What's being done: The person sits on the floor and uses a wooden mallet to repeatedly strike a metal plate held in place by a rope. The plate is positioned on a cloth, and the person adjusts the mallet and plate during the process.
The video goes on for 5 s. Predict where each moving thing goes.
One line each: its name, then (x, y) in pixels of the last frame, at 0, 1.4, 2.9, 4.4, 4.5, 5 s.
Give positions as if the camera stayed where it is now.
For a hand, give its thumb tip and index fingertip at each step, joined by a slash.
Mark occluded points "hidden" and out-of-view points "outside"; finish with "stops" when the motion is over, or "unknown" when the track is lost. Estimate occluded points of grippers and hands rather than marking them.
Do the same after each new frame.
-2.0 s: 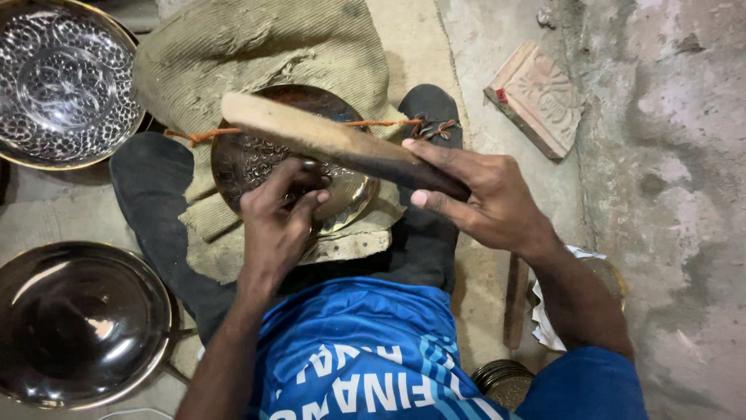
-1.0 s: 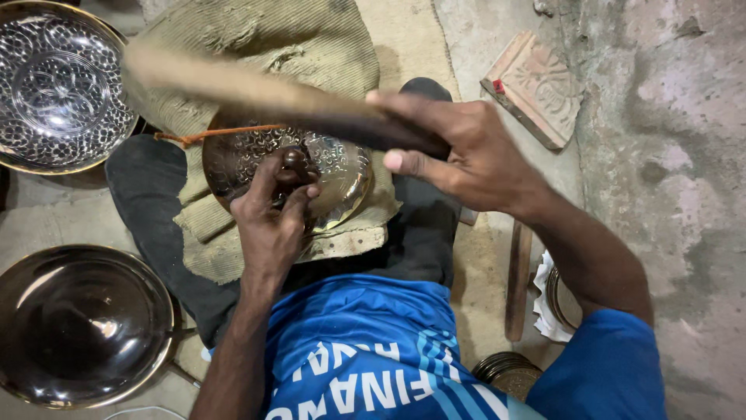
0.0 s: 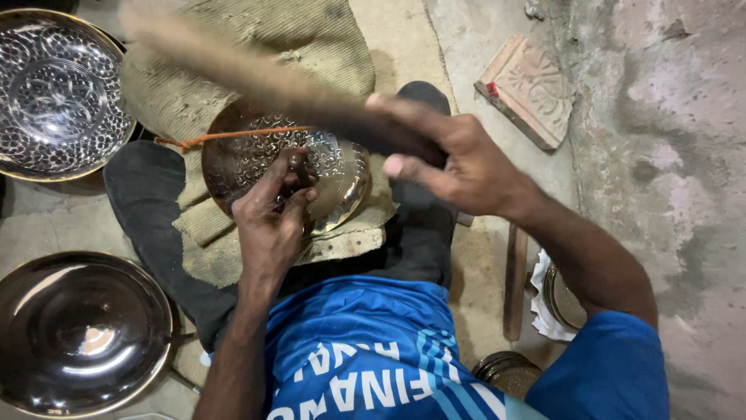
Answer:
wooden mallet stick with dark handle: (289, 91) (325, 138) (272, 122) (307, 113) (311, 100) (329, 138)
small metal engraving chisel: (295, 166) (295, 178) (288, 174) (308, 157) (311, 157) (299, 169)
left hand: (303, 194)/(301, 153) (305, 187)/(307, 163) (301, 185)/(293, 166) (305, 182)/(313, 136) (299, 182)/(315, 137) (293, 181)/(304, 158)
right hand: (394, 168)/(377, 108) (393, 174)/(372, 112) (364, 172)/(343, 106) (391, 177)/(395, 120) (395, 174)/(404, 119) (411, 190)/(410, 140)

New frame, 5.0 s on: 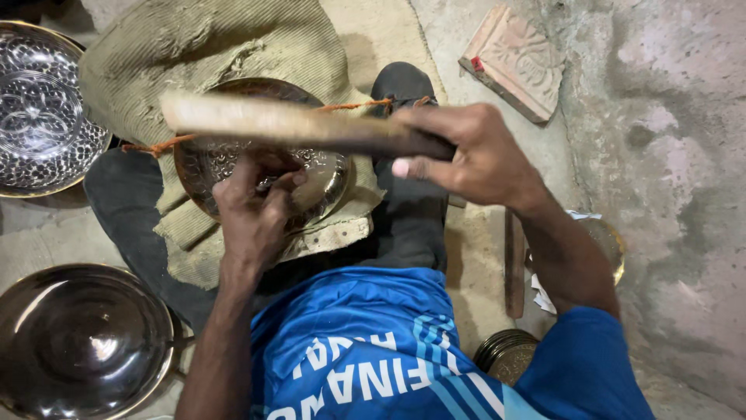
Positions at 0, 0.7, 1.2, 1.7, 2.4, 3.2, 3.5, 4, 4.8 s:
wooden mallet stick with dark handle: (309, 128) (268, 54) (298, 101) (319, 130) (333, 130) (361, 113) (361, 121) (378, 120) (321, 128)
small metal engraving chisel: (283, 163) (288, 147) (295, 145) (295, 159) (300, 161) (288, 145) (323, 160) (328, 166) (299, 165)
left hand: (278, 176)/(287, 151) (292, 173)/(288, 132) (295, 172)/(290, 129) (303, 171)/(305, 150) (310, 174)/(312, 153) (307, 174)/(292, 129) (324, 194)/(332, 149) (323, 198)/(333, 151) (306, 183)/(306, 161)
right hand: (398, 175)/(393, 123) (378, 148)/(375, 97) (389, 158)/(381, 108) (395, 163)/(385, 115) (407, 167)/(399, 124) (421, 183)/(423, 139) (413, 184)/(417, 147) (424, 178)/(422, 140) (393, 161)/(384, 114)

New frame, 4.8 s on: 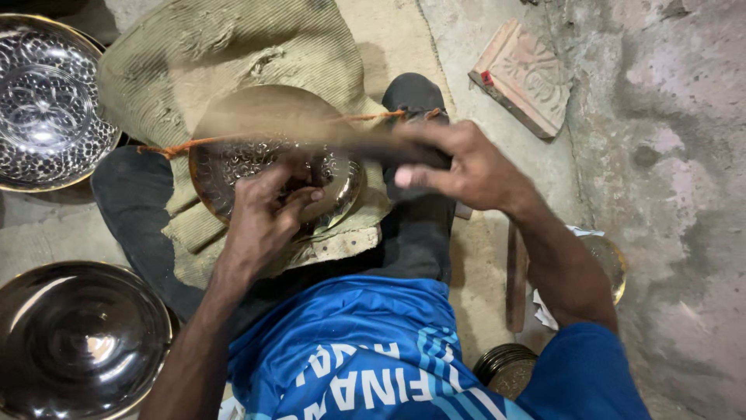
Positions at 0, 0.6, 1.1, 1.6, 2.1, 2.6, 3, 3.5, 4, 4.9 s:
wooden mallet stick with dark handle: (332, 135) (347, 104) (349, 96) (348, 80) (310, 106) (328, 124) (320, 90) (335, 100) (328, 139) (327, 128)
small metal engraving chisel: (307, 170) (318, 164) (325, 164) (262, 165) (237, 157) (293, 160) (297, 155) (299, 155) (298, 168) (301, 159)
left hand: (313, 189)/(315, 167) (315, 196)/(315, 153) (319, 194)/(321, 152) (285, 196)/(269, 152) (257, 178)/(242, 143) (286, 183)/(291, 142) (290, 182)/(296, 146) (291, 184)/(300, 147) (291, 184)/(302, 158) (287, 189)/(303, 142)
right hand: (403, 171)/(396, 124) (421, 174)/(417, 130) (418, 181)/(412, 137) (397, 175)/(414, 139) (362, 190)/(374, 158) (393, 185)/(403, 138) (398, 175)/(394, 129) (408, 174)/(408, 131) (399, 181)/(398, 135) (402, 174)/(403, 123)

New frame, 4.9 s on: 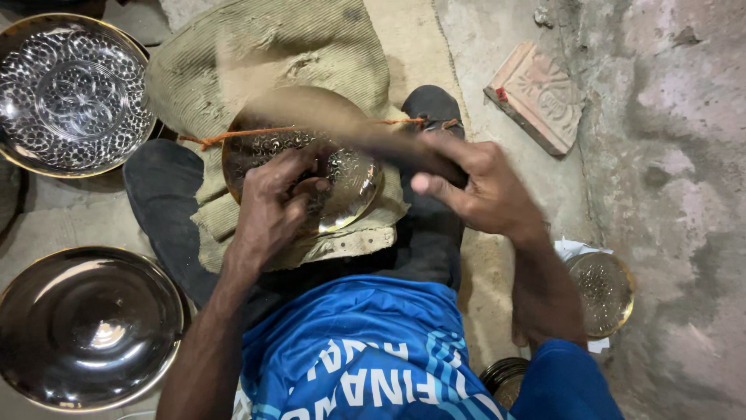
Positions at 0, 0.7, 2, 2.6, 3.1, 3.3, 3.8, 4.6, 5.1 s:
wooden mallet stick with dark handle: (347, 132) (349, 142) (376, 98) (368, 120) (387, 95) (381, 96) (367, 102) (248, 73) (310, 154)
small metal engraving chisel: (319, 161) (315, 167) (322, 154) (326, 156) (326, 154) (327, 152) (283, 155) (289, 183) (296, 192)
left hand: (304, 189)/(323, 144) (304, 181)/(319, 162) (306, 175)/(322, 138) (310, 177)/(325, 145) (307, 181)/(328, 145) (305, 178)/(325, 140) (303, 177)/(281, 142) (297, 202)/(285, 170) (304, 197)/(298, 187)
right hand: (416, 178)/(420, 131) (425, 183)/(427, 138) (426, 179)/(430, 135) (430, 185)/(433, 144) (429, 188)/(429, 152) (430, 185)/(431, 148) (430, 179)/(435, 134) (364, 161)/(351, 109) (368, 173)/(355, 125)

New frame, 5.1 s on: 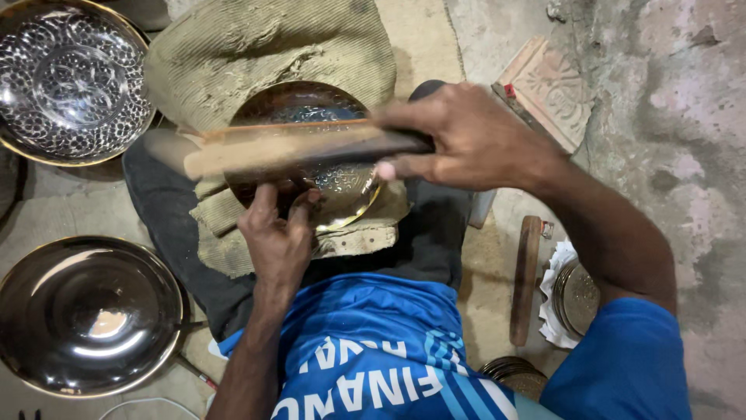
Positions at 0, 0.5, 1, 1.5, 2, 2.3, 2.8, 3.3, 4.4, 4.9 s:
wooden mallet stick with dark handle: (312, 149) (310, 137) (305, 132) (319, 128) (313, 117) (302, 114) (296, 88) (334, 145) (360, 99) (389, 81)
small metal engraving chisel: (297, 187) (289, 189) (291, 187) (300, 169) (298, 168) (299, 167) (302, 166) (302, 179) (325, 167) (328, 164)
left hand: (305, 191)/(300, 182) (309, 191)/(300, 173) (305, 196)/(300, 184) (312, 189)/(310, 156) (304, 191)/(301, 157) (303, 193)/(299, 155) (308, 190)/(301, 155) (311, 190)/(315, 173) (330, 191)/(334, 152) (330, 190)/(326, 148)
right hand: (372, 171)/(360, 120) (382, 176)/(374, 120) (387, 181)/(380, 126) (389, 165)/(377, 110) (406, 166)/(399, 104) (395, 164)/(383, 116) (398, 164)/(389, 114) (403, 174)/(396, 129) (428, 181)/(429, 129) (438, 158)/(434, 110)

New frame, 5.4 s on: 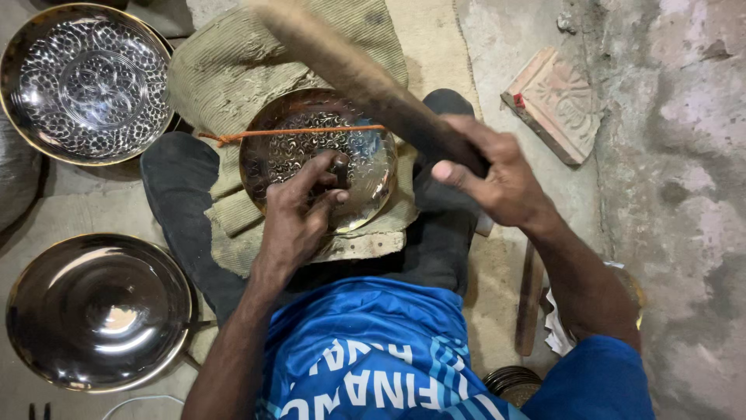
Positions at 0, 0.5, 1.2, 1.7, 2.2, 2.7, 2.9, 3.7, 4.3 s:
wooden mallet stick with dark handle: (373, 90) (366, 152) (371, 134) (366, 50) (396, 86) (325, 133) (331, 134) (395, 114) (373, 106)
small metal engraving chisel: (340, 167) (340, 179) (345, 168) (314, 166) (313, 168) (312, 174) (309, 178) (310, 187) (315, 172)
left hand: (341, 194)/(340, 157) (343, 194)/(342, 171) (344, 196)/(343, 155) (320, 186)/(313, 147) (333, 191)/(318, 148) (325, 197)/(306, 158) (329, 196)/(310, 174) (325, 198)/(309, 165) (328, 197)/(315, 166)
right hand: (435, 179)/(429, 135) (436, 189)/(429, 142) (435, 194)/(428, 153) (381, 148)/(397, 117) (410, 178)/(427, 147) (403, 166)/(386, 127) (407, 145)/(380, 108) (427, 107)/(411, 86) (440, 107)/(413, 77)

